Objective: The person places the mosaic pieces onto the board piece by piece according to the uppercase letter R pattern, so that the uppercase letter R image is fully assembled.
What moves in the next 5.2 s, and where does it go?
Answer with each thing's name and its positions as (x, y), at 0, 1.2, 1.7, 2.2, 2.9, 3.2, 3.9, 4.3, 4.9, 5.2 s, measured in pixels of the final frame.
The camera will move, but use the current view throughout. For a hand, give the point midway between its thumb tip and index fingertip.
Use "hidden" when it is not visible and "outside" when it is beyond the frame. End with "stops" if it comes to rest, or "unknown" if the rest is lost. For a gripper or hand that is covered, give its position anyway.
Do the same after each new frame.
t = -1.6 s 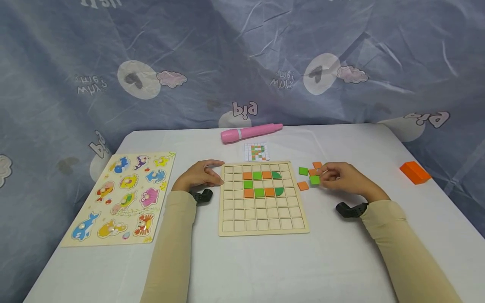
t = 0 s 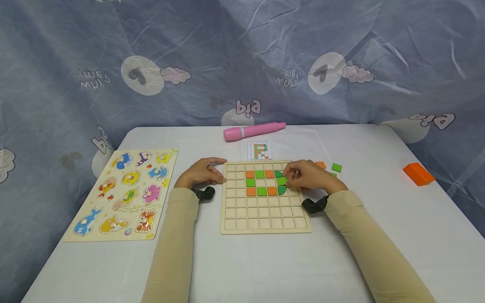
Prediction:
green square mosaic tile: hidden hidden hidden (331, 177) (331, 177) (331, 177) (332, 177) (331, 176) (311, 179) (300, 184)
right hand: (292, 182) (296, 178) (316, 176) (336, 175) (345, 176) (344, 177) (342, 179) (341, 178) (320, 180) (311, 185)

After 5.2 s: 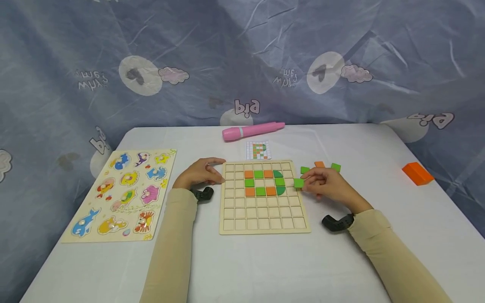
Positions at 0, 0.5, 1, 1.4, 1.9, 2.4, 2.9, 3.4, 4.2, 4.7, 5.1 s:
green square mosaic tile: (299, 183) (283, 190) (268, 192) (260, 197) (253, 201) stops
right hand: (309, 184) (294, 191) (277, 194) (269, 199) (262, 202) (259, 204) (260, 202) (284, 188) (315, 183) stops

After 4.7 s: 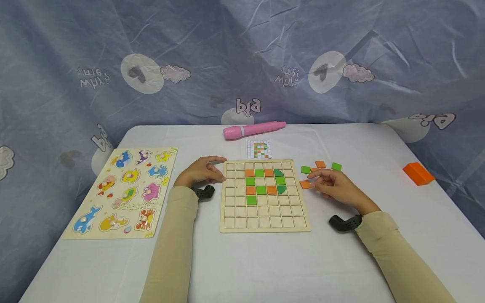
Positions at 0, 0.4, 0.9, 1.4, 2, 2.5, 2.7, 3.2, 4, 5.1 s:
orange square mosaic tile: (305, 184) (305, 184) (305, 184) (305, 184) (301, 182) (288, 186) (282, 190) (272, 196) (262, 200) (262, 200)
right hand: (316, 183) (317, 184) (316, 185) (316, 187) (313, 183) (299, 188) (293, 192) (281, 198) (273, 201) (278, 194)

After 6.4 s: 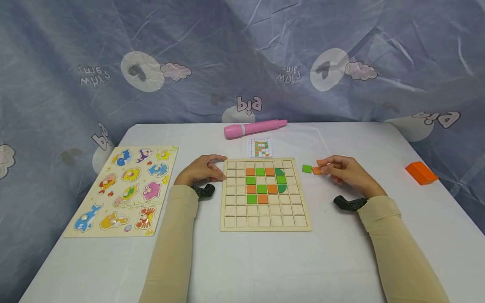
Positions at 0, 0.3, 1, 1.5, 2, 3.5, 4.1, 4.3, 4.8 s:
orange square mosaic tile: (317, 170) (317, 170) (317, 170) (317, 171) (318, 168) (275, 183) (265, 195) (263, 199) (256, 207)
right hand: (326, 168) (329, 169) (326, 170) (327, 172) (326, 169) (286, 185) (275, 196) (272, 200) (266, 208)

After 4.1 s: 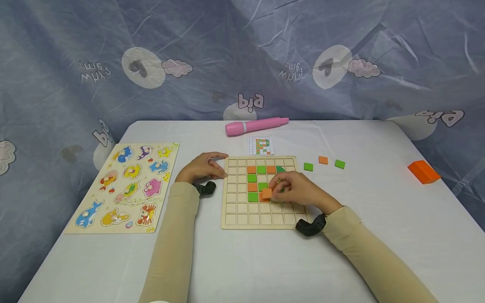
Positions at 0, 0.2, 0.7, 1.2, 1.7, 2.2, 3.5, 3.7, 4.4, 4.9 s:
orange square mosaic tile: (267, 194) (264, 197) (257, 205) (253, 207) stops
right hand: (276, 195) (274, 198) (267, 206) (264, 208) (264, 209) (266, 203) (317, 163) (318, 163) (318, 168) (317, 168)

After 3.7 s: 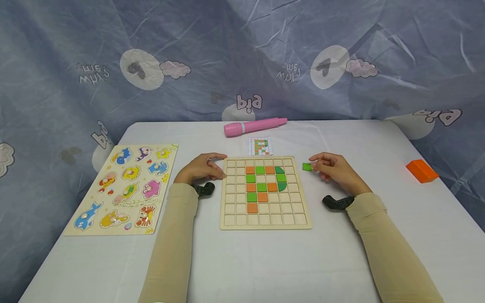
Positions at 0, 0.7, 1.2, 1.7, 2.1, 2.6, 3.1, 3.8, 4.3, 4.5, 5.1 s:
green square mosaic tile: (307, 167) (307, 166) (306, 166) (296, 176) (283, 188) (272, 203) (262, 213) (254, 219) stops
right hand: (316, 163) (316, 168) (315, 168) (305, 178) (293, 192) (282, 206) (272, 216) (266, 222) (264, 221) (264, 222) (271, 208)

